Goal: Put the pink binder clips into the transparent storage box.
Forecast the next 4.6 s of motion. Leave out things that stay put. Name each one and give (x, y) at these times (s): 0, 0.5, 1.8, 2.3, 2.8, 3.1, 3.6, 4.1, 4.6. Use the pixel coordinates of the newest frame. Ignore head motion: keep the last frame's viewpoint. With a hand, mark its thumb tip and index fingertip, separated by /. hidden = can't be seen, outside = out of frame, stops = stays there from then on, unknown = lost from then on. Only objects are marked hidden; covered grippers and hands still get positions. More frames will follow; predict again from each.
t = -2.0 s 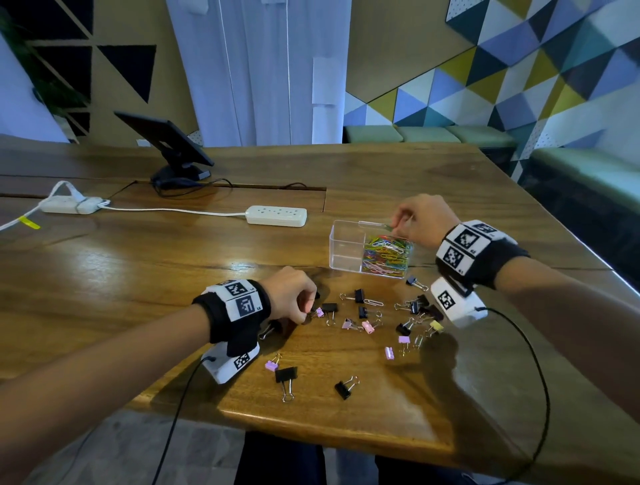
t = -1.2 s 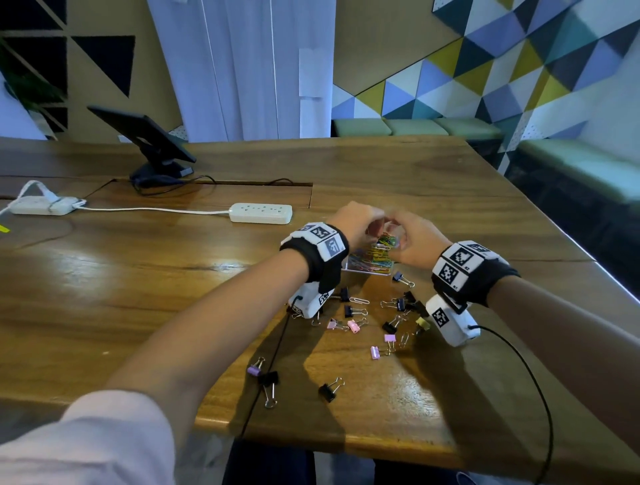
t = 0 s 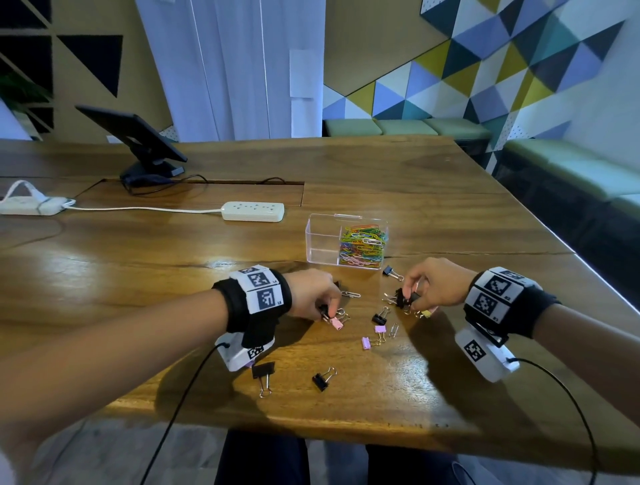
white paper clip: (351, 294) (351, 294) (351, 294) (351, 294) (351, 294) (344, 310) (347, 317) (348, 314) hidden
left hand: (322, 316)/(333, 312) (288, 311)/(294, 281) (303, 338)/(331, 311) (302, 320)/(321, 297) (321, 281)/(327, 273) (331, 294)/(344, 279) (324, 294)/(333, 283) (286, 293)/(284, 274) (268, 318)/(280, 281)
right hand: (413, 307)/(406, 300) (412, 304)/(402, 295) (365, 246)/(363, 250) (348, 225)/(341, 229) (353, 290)/(356, 285) (348, 303)/(344, 307) (354, 313)/(343, 312) (355, 308)/(353, 316) (366, 225)/(363, 229)

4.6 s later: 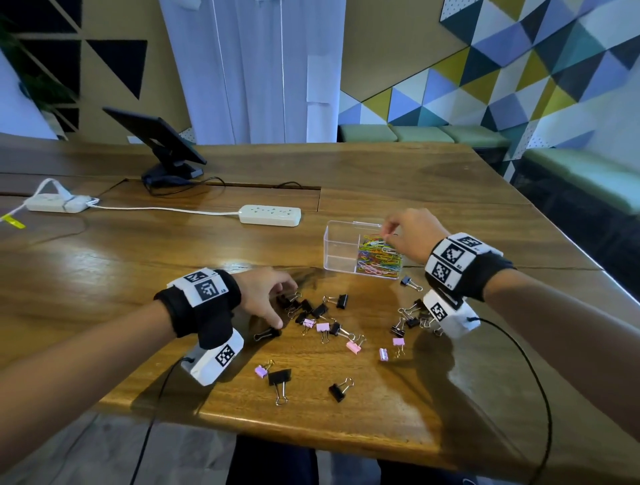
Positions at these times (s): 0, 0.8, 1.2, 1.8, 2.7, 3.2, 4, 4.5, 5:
blue binder clip: (406, 281) (406, 281) (406, 281) (406, 281) (406, 281) (406, 281) (406, 281) (405, 288) (388, 308)
left hand: (284, 324)/(297, 287) (285, 329)/(296, 316) (299, 326)/(305, 311) (304, 318)/(314, 302) (319, 316)/(312, 303) (313, 299)/(314, 292) (350, 235)/(353, 232) (345, 246)/(346, 245) (350, 334)/(356, 291)
right hand: (386, 234)/(383, 237) (425, 337)/(408, 317) (413, 337)/(409, 318) (415, 313)/(409, 308) (352, 225)/(342, 227) (340, 234)/(334, 226) (422, 268)/(418, 264) (404, 292)/(401, 283) (387, 344)/(372, 308)

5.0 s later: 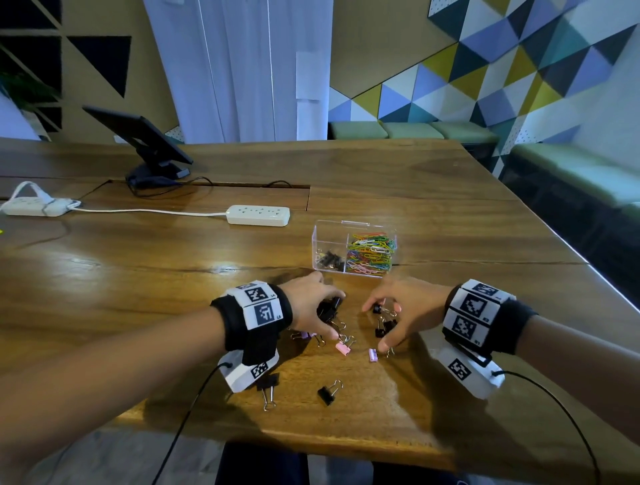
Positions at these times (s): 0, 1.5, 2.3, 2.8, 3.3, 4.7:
purple binder clip: (373, 355) (372, 342) (371, 329) (371, 329) (371, 329) (372, 316)
black binder clip: hidden (328, 295) (322, 290) (306, 250) (315, 223) hidden
black binder clip: (381, 332) (378, 319) hidden hidden hidden hidden
left hand: (339, 335)/(346, 292) (334, 313)/(340, 294) (330, 308)/(330, 294) (316, 268)/(318, 260) (325, 235)/(324, 230) (302, 240)/(306, 232)
right hand: (376, 345)/(361, 308) (376, 346)/(366, 331) (357, 272)/(356, 266) (335, 227)/(331, 223) (351, 249)/(345, 249) (372, 321)/(362, 316)

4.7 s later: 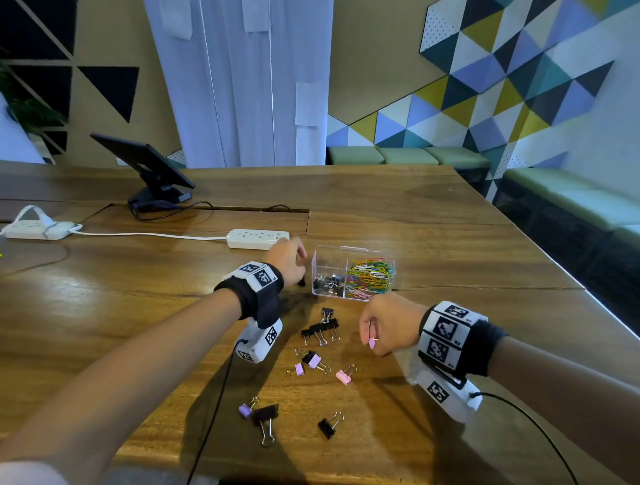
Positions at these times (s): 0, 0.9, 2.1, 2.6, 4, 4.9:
left hand: (301, 265)/(306, 257) (302, 294)/(299, 285) (329, 285)/(326, 282) (345, 342)/(325, 313) (333, 261)/(328, 252) (334, 250)/(335, 250)
right hand: (372, 349)/(362, 343) (332, 255)/(327, 253) (342, 344)/(336, 333) (358, 340)/(355, 330) (344, 318)/(338, 315) (313, 382)/(295, 355)

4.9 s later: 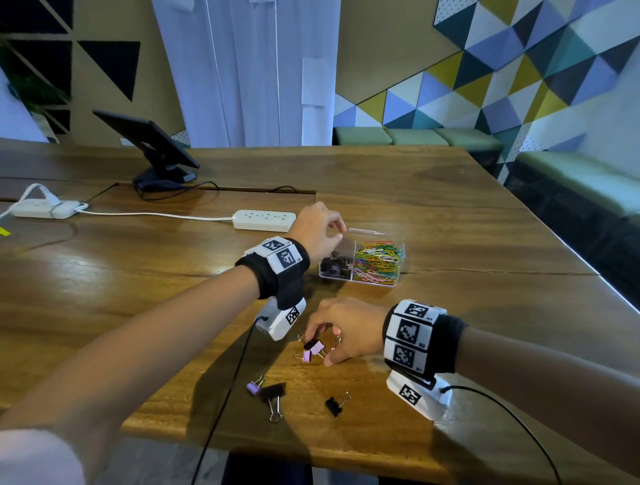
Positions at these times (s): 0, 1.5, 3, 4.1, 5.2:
pink binder clip: (349, 358) (349, 358) (349, 358) (372, 316) hidden
large black binder clip: (272, 392) (301, 356) (315, 322) hidden hidden
purple binder clip: (253, 387) (312, 349) (328, 316) hidden hidden
purple binder clip: (317, 348) hidden (338, 252) hidden hidden
black binder clip: (310, 344) (344, 337) (337, 244) hidden hidden
left hand: (342, 232)/(343, 231) (302, 358)/(306, 349) (329, 313)/(331, 314) (345, 237)/(354, 219) (351, 367)/(353, 354)
right hand: (320, 362)/(302, 336) (342, 355)/(335, 336) (337, 243)/(333, 230) (368, 325)/(359, 317) (343, 238)/(343, 242)

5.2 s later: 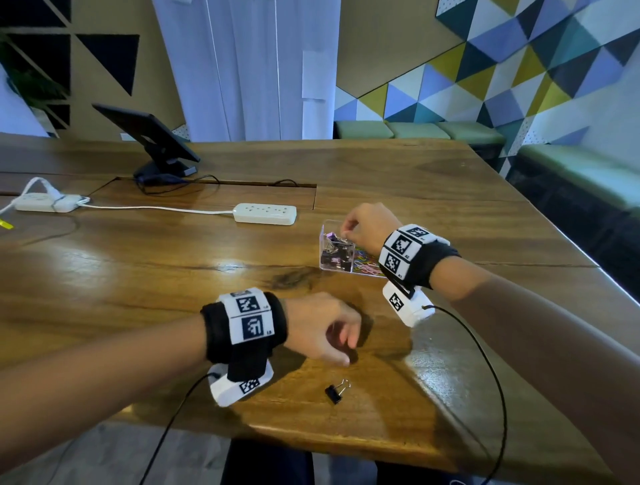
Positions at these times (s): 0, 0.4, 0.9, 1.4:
black binder clip: (333, 394) (337, 311) (341, 228) hidden
left hand: (350, 356)/(353, 343) (340, 389)/(345, 367) (342, 225)/(344, 225) (331, 231)/(342, 227)
right hand: (343, 230)/(343, 234) (376, 224)/(370, 215) (384, 261)/(384, 231) (385, 256)/(389, 224)

